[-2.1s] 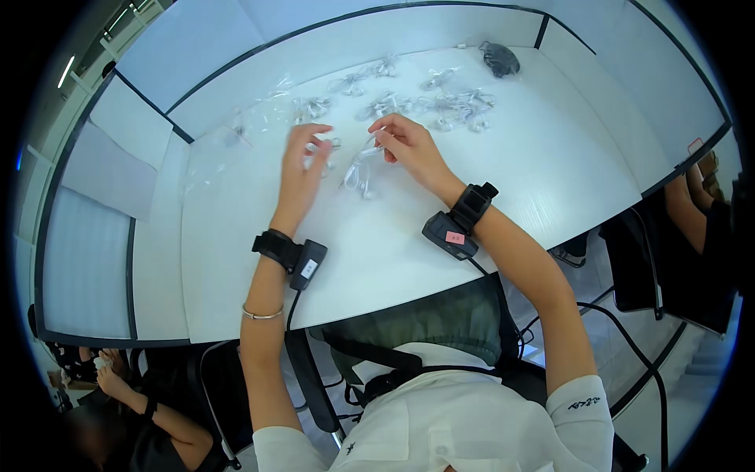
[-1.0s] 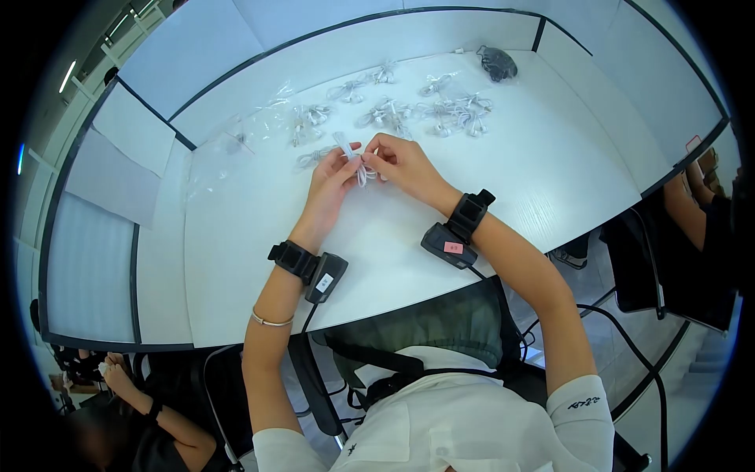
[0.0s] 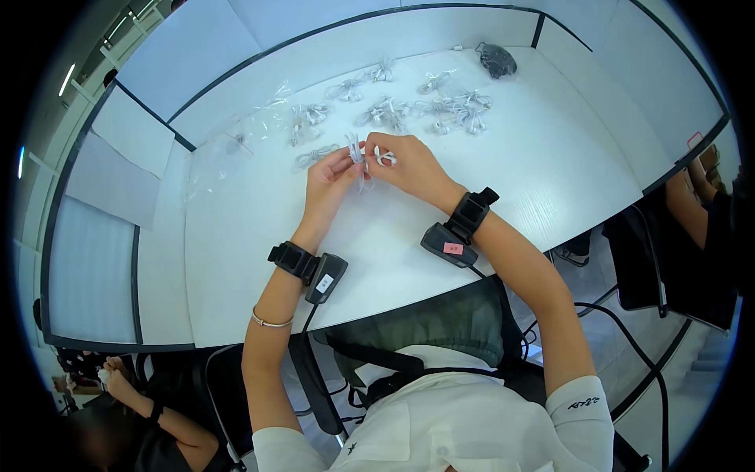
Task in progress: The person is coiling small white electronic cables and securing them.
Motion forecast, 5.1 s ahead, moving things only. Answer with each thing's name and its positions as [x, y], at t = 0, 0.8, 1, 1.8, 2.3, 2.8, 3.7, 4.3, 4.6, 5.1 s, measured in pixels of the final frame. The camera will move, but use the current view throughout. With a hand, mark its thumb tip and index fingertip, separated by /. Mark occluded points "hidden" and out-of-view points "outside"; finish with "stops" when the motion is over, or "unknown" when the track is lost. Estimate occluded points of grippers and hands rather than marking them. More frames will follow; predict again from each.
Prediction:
left hand: [362, 164]/[364, 145] [361, 168]/[353, 153] [358, 164]/[357, 157] [347, 158]/[347, 158] [361, 163]/[353, 165] [348, 157]/[342, 154] [351, 164]/[351, 158] [349, 167]/[345, 162] [346, 164]/[337, 162] [346, 163]/[341, 155]
right hand: [370, 162]/[371, 157] [372, 159]/[379, 155] [375, 153]/[377, 151] [379, 135]/[381, 122] [369, 166]/[374, 160] [359, 168]/[363, 163] [364, 168]/[367, 165] [365, 177]/[375, 169] [363, 172]/[371, 167] [359, 167]/[364, 162]

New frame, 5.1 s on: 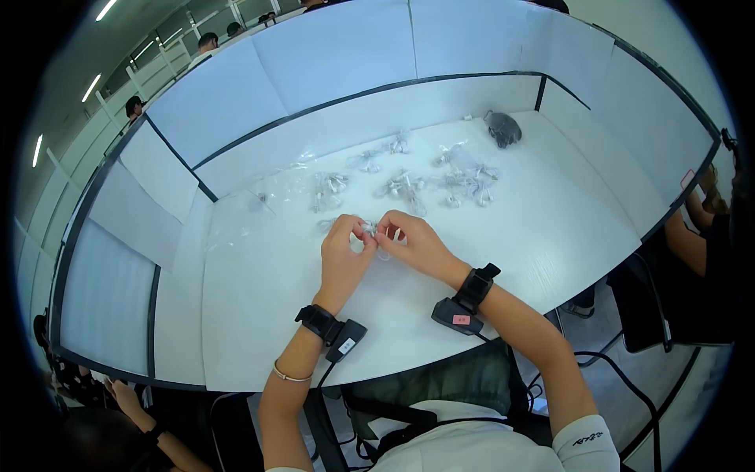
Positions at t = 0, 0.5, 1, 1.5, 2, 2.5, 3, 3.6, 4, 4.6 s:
right hand: [380, 240]/[385, 236] [383, 243]/[387, 237] [385, 245]/[390, 240] [389, 240]/[395, 235] [389, 244]/[392, 236] [394, 228]/[400, 223] [389, 225]/[389, 223] [376, 239]/[378, 237] [377, 237]/[388, 229] [388, 237]/[384, 222]

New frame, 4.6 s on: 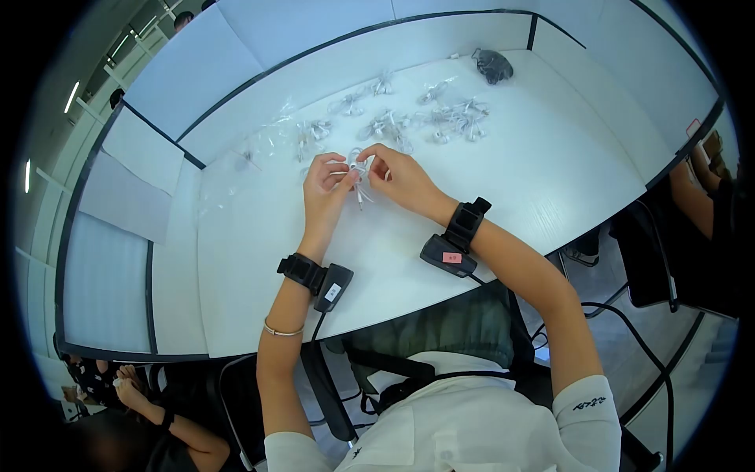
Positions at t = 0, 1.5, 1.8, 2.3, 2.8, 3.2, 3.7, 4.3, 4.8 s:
white earphone cable: [357, 173] [354, 179] [355, 184] [348, 180] [349, 176] [348, 174] [349, 175] [346, 177] [338, 164]
left hand: [353, 170]/[351, 163] [342, 167]/[346, 161] [343, 170]/[345, 163] [335, 167]/[340, 161] [340, 169]/[337, 156] [338, 171]/[335, 154] [358, 182]/[360, 162] [347, 169]/[353, 163] [336, 161]/[343, 158]
right hand: [370, 177]/[366, 162] [365, 176]/[363, 165] [363, 183]/[369, 175] [360, 177]/[363, 173] [373, 177]/[374, 168] [366, 177]/[368, 183] [365, 180]/[369, 183] [378, 156]/[383, 158] [377, 155]/[381, 155]

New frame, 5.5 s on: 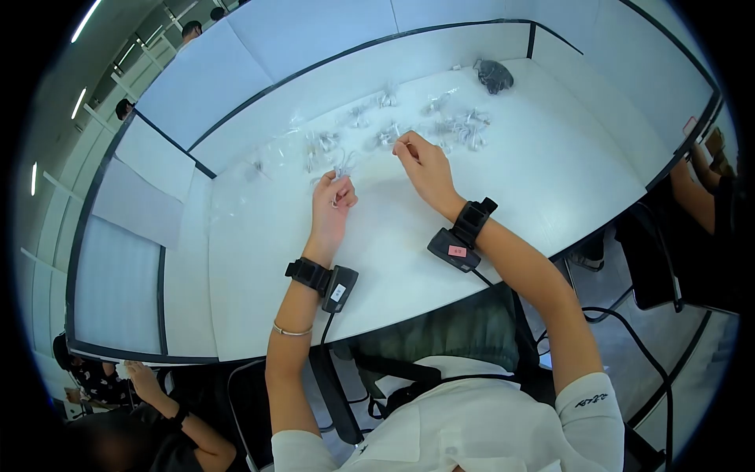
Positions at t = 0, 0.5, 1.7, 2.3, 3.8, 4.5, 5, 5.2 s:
white earphone cable: [342, 170] [344, 169] [375, 175] [368, 199] [310, 176] [324, 170] [321, 180] [325, 183]
left hand: [341, 176]/[342, 179] [332, 169]/[350, 173] [329, 163]/[373, 168] [347, 168]/[390, 178] [293, 175]/[303, 169] [297, 168]/[313, 169] [303, 168]/[313, 173] [312, 167]/[320, 174]
right hand: [399, 145]/[400, 151] [408, 138]/[407, 147] [361, 58]/[360, 61] [354, 91]/[355, 89] [433, 140]/[447, 147] [465, 105]/[468, 111] [484, 90]/[483, 96] [494, 88]/[491, 93]

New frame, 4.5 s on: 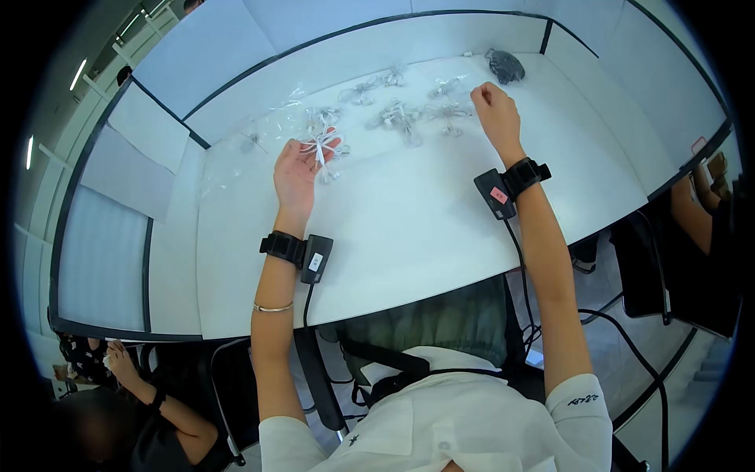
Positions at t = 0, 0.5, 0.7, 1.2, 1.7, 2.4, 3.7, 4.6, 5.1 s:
white earphone cable: [321, 145] [317, 155] [321, 158] [397, 145] [398, 138] [393, 149] [375, 166] [393, 174] [387, 174]
left hand: [293, 141]/[310, 143] [299, 141]/[310, 147] [309, 141]/[317, 149] [275, 147]/[282, 146] [190, 172]/[189, 161] [178, 185]/[179, 162] [345, 154]/[363, 154] [351, 151]/[349, 184] [360, 154]/[360, 187]
right hand: [475, 91]/[477, 98] [496, 78]/[494, 84] [507, 77]/[502, 83] [567, 98]/[561, 96] [611, 109]/[605, 109] [571, 106]/[572, 99] [377, 129]/[384, 154] [398, 127]/[394, 133] [380, 147]/[379, 154]

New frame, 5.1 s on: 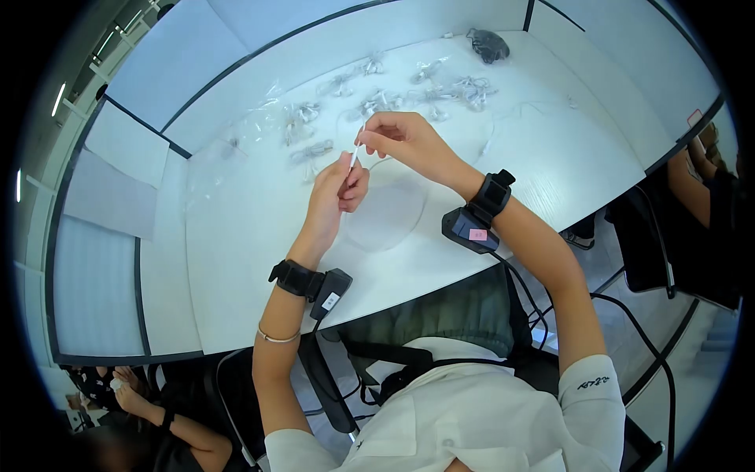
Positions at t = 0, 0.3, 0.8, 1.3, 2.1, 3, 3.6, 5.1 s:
left hand: [344, 149]/[348, 184] [356, 153]/[362, 184] [367, 159]/[359, 188] [352, 155]/[360, 176] [358, 162]/[375, 179] [351, 159]/[354, 183] [356, 164]/[370, 182] [360, 164]/[362, 189]
right hand: [365, 140]/[365, 147] [364, 139]/[360, 143] [362, 155]/[359, 156] [366, 148]/[366, 148] [371, 162]/[370, 157] [376, 169]/[366, 152] [375, 149]/[373, 152] [372, 140]/[364, 147]

